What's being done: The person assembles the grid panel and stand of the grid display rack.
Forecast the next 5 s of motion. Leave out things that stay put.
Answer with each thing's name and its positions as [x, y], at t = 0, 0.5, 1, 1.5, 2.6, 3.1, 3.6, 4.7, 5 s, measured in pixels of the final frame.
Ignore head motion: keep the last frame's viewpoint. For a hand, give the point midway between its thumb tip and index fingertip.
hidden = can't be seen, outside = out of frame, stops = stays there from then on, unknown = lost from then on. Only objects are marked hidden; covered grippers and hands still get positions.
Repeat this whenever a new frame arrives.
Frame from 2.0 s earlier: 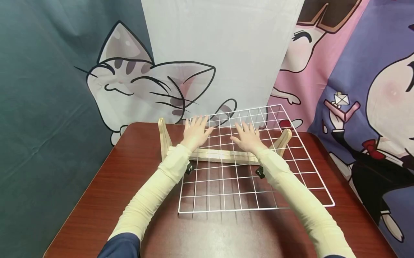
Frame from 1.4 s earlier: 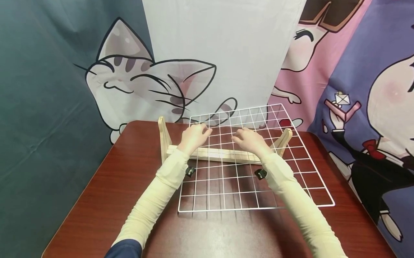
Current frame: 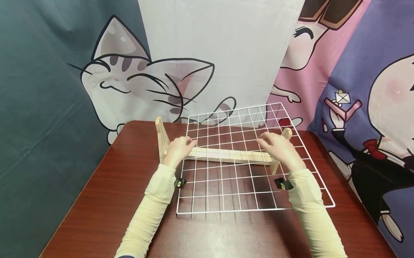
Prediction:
white wire grid panel: [239, 147] [239, 147] [239, 147] [239, 147] [239, 147] [238, 145] [239, 144] [242, 130] [243, 126]
left hand: [193, 141] [188, 146] [185, 150] [184, 157] [182, 180] [182, 179] [183, 173] [180, 160] [180, 156]
right hand: [259, 139] [275, 139] [300, 144] [311, 150] [310, 172] [314, 171] [315, 173] [321, 168] [320, 166]

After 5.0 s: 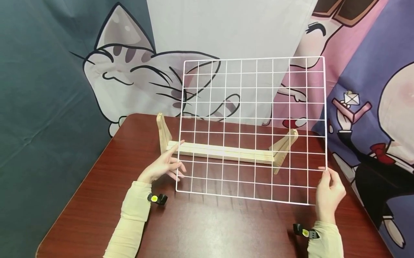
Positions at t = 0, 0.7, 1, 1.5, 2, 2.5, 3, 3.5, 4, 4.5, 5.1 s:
white wire grid panel: [248, 125] [252, 115] [253, 112] [252, 103] [251, 91] [250, 81] [247, 78] [245, 71] [240, 69] [236, 62] [231, 61]
left hand: [182, 152] [181, 152] [178, 150] [174, 142] [171, 133] [169, 125] [166, 118] [165, 112] [161, 101] [155, 91] [152, 88]
right hand: [325, 169] [328, 167] [327, 166] [322, 160] [322, 156] [324, 149] [323, 144] [317, 137] [313, 128] [314, 119] [314, 114]

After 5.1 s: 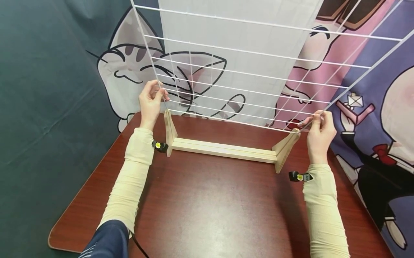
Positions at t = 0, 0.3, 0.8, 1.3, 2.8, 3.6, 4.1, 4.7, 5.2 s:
white wire grid panel: [237, 62] [236, 64] [235, 66] [235, 66] [238, 70] [241, 74] [241, 75] stops
left hand: [162, 85] [161, 88] [162, 92] [161, 92] [166, 99] [167, 100] [168, 101] [169, 104] [170, 103]
right hand: [317, 113] [313, 113] [311, 112] [310, 109] [309, 115] [307, 118] stops

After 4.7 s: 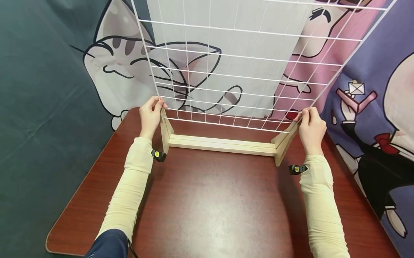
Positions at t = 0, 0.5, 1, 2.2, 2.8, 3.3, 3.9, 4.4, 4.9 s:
white wire grid panel: [235, 69] [235, 70] [234, 71] [233, 73] [232, 75] [232, 75] stops

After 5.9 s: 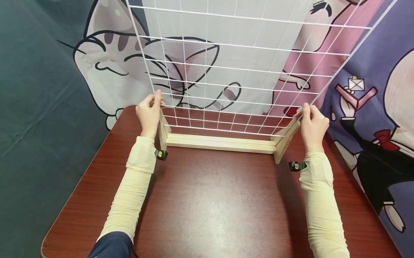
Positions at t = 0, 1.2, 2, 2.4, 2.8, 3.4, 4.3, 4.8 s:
white wire grid panel: [232, 77] [231, 80] [231, 81] [231, 83] [229, 85] stops

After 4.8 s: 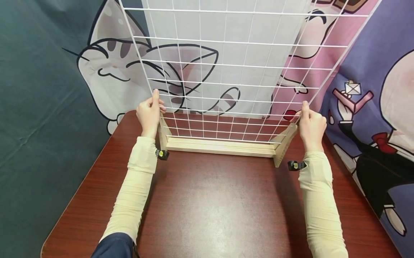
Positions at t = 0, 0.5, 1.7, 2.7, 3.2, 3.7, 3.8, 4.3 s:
white wire grid panel: [226, 91] [227, 92] [227, 96] [229, 99] stops

